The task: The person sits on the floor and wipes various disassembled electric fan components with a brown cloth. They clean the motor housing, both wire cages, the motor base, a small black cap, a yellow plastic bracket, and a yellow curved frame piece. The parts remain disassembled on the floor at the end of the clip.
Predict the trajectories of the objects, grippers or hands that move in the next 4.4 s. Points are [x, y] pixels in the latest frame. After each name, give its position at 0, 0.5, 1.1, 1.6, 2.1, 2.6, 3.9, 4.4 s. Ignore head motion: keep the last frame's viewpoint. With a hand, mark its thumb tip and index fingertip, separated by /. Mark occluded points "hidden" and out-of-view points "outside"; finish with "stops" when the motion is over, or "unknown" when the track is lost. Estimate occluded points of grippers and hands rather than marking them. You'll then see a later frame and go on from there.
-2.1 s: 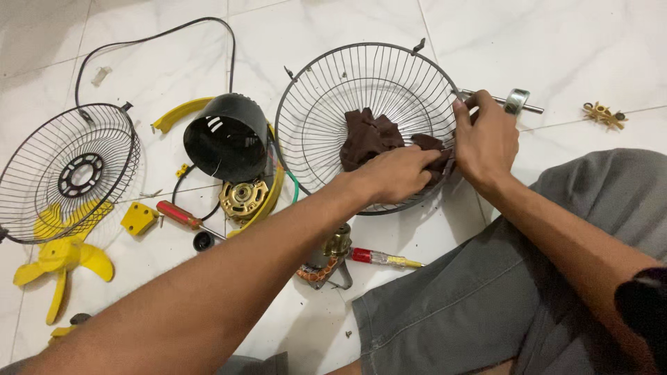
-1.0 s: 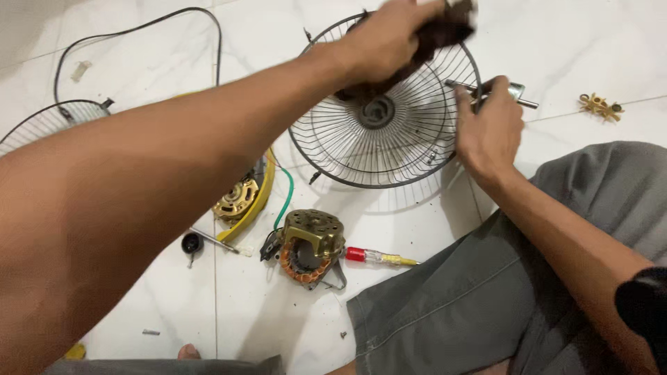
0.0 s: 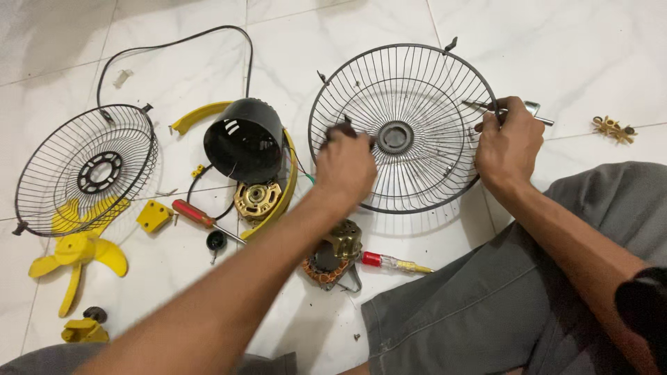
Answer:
brown cloth: [340, 133] [376, 65] [369, 96] [329, 125] [450, 192] [354, 135] [404, 124] [416, 144]
front wire fan cage with logo badge: [401, 129] [407, 126] [398, 135] [399, 132] [399, 132] [403, 128] [392, 133] [392, 140]
left hand: [359, 154]/[358, 148] [401, 91]/[392, 70] [371, 60]/[372, 43] [352, 159]/[349, 164] [468, 163]/[469, 175] [338, 149]/[339, 137] [475, 137]/[482, 133] [466, 175]/[466, 175]

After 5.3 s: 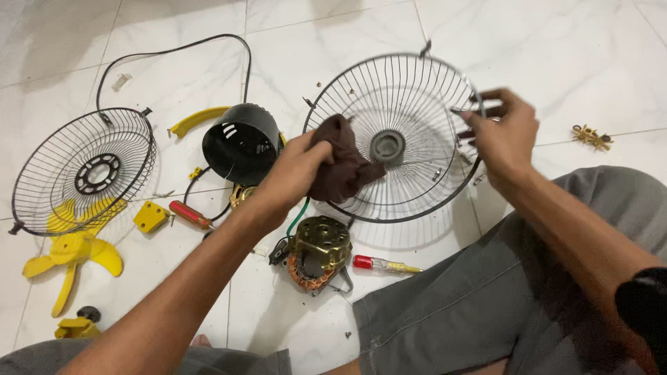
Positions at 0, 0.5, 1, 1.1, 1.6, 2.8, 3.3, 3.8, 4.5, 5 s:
brown cloth: [340, 161] [300, 163] [295, 169] [289, 174] [277, 182] [347, 105] [304, 90] [308, 122] [395, 155] [390, 109]
front wire fan cage with logo badge: [392, 140] [410, 11] [361, 58] [357, 75] [375, 125] stops
left hand: [327, 154]/[340, 154] [281, 144]/[294, 142] [277, 148]/[291, 146] [269, 153]/[288, 152] [246, 147]/[260, 144] [353, 135]/[358, 119] [302, 74]/[299, 65] [326, 138]/[316, 123] [438, 184]/[425, 158] [358, 161]/[337, 111]
right hand: [469, 116]/[476, 96] outside [436, 55]/[396, 41] [426, 78]/[394, 49] [415, 197]/[374, 142] [383, 158]/[406, 95] [381, 160]/[404, 97] [381, 156]/[402, 95] [448, 106]/[440, 117] [372, 152]/[370, 118]

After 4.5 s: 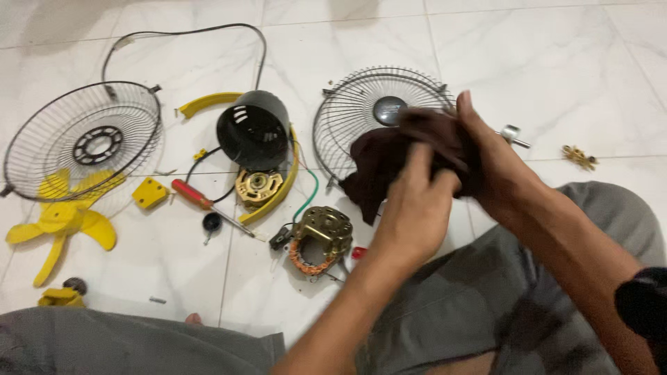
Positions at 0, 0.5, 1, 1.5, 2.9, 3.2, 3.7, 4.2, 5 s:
brown cloth: [406, 151] [405, 109] [409, 114] [471, 41] [428, 134] [414, 111] [438, 173] [404, 198] [330, 220]
motor stator with copper windings: [314, 256] [314, 256] [314, 256] [314, 256] [314, 256] [314, 256] [314, 256] [312, 253] [310, 241]
left hand: [449, 177]/[435, 155] [364, 158]/[349, 109] [371, 149]/[353, 110] [374, 149]/[356, 111] [369, 147]/[353, 111] [369, 147]/[352, 111] [362, 146]/[348, 102] [341, 259]/[294, 221] [334, 260]/[303, 219]
right hand: [459, 111]/[447, 124] [384, 147]/[385, 115] [425, 150]/[415, 129] [465, 38]/[460, 27] [433, 165]/[415, 151] [421, 118]/[405, 107] [454, 183]/[444, 159] [445, 176]/[433, 165] [346, 236]/[334, 214]

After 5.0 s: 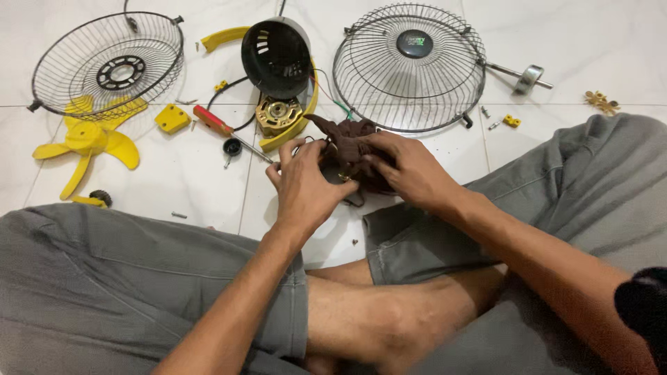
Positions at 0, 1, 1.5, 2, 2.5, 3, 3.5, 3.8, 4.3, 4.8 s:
brown cloth: [354, 146] [371, 147] [371, 147] [429, 136] [424, 138] [426, 135] [371, 111] [375, 84] [400, 97] [346, 87]
gold motor cover with curved slots: [278, 115] [278, 115] [278, 115] [278, 115] [287, 115] [255, 119] [388, 155] [400, 142] [370, 146] [333, 138]
left hand: [355, 188]/[327, 149] [345, 200]/[326, 150] [348, 203]/[328, 152] [286, 137]/[268, 119] [287, 141]/[266, 116] [261, 143]/[225, 133] [372, 197]/[348, 140] [373, 173]/[355, 116] [305, 135]/[346, 113] [279, 121]/[327, 105]
right hand: [369, 161]/[357, 141] [381, 156]/[377, 140] [378, 160]/[378, 143] [464, 107]/[436, 108] [453, 118]/[432, 119] [451, 115]/[434, 113] [427, 98]/[384, 124] [430, 76]/[385, 101] [426, 76]/[407, 90] [369, 108]/[364, 80]

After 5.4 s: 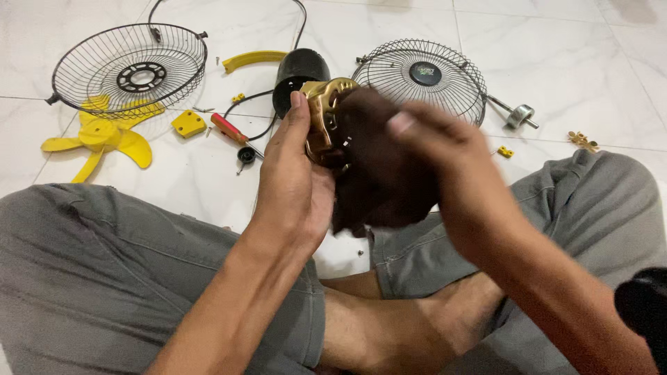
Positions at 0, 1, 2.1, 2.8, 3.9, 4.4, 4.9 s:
brown cloth: [384, 161] [379, 113] [421, 137] [382, 165] [384, 94] [400, 166] [406, 90]
gold motor cover with curved slots: [328, 120] [336, 120] [343, 116] [340, 114] [350, 123] [349, 141] [360, 136]
left hand: [295, 99]/[330, 92] [301, 92]/[338, 94] [289, 97]/[329, 86] [292, 91]/[333, 95] [302, 105]/[340, 96] [298, 119]/[333, 109] [309, 111]/[347, 105]
right hand: [413, 128]/[398, 124] [373, 139]/[366, 124] [431, 109]/[424, 92] [372, 133]/[371, 120] [380, 126]/[373, 113] [402, 123]/[396, 117] [424, 60]/[410, 44]

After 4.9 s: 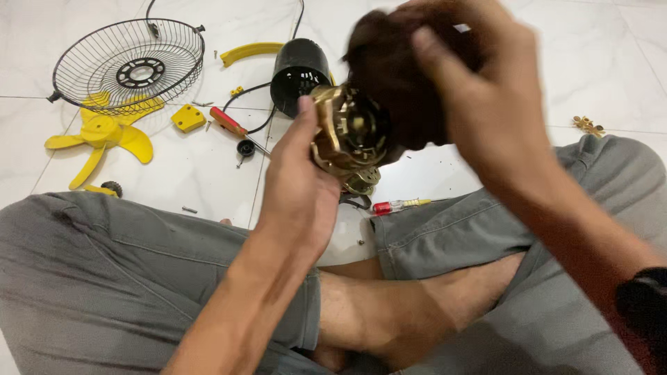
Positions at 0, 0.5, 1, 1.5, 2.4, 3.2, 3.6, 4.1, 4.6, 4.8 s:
brown cloth: [401, 78] [400, 143] [414, 132] [474, 147] [458, 152] [482, 118] [412, 145] [407, 112] [401, 142] [419, 174]
gold motor cover with curved slots: [349, 127] [321, 102] [346, 136] [237, 187] [240, 195] stops
gold motor cover with vent holes: [362, 181] [362, 181] [362, 181] [362, 181] [365, 169] [404, 137] [367, 157] [381, 139] [363, 136] [351, 119]
left hand: [303, 103]/[343, 96] [273, 86]/[316, 75] [282, 110]/[323, 108] [227, 156]/[241, 168] [370, 201]/[346, 141] [397, 172]/[362, 110] [330, 60]/[374, 84] [310, 57]/[385, 80] [282, 71]/[364, 74] [264, 53]/[357, 55]
right hand: [419, 46]/[404, 29] [423, 139]/[410, 126] [424, 86]/[412, 76] [505, 108]/[491, 103] [487, 118]/[473, 111] [519, 74]/[498, 64] [406, 120]/[392, 90] [396, 88]/[384, 66] [408, 151]/[399, 134] [435, 133]/[422, 118]

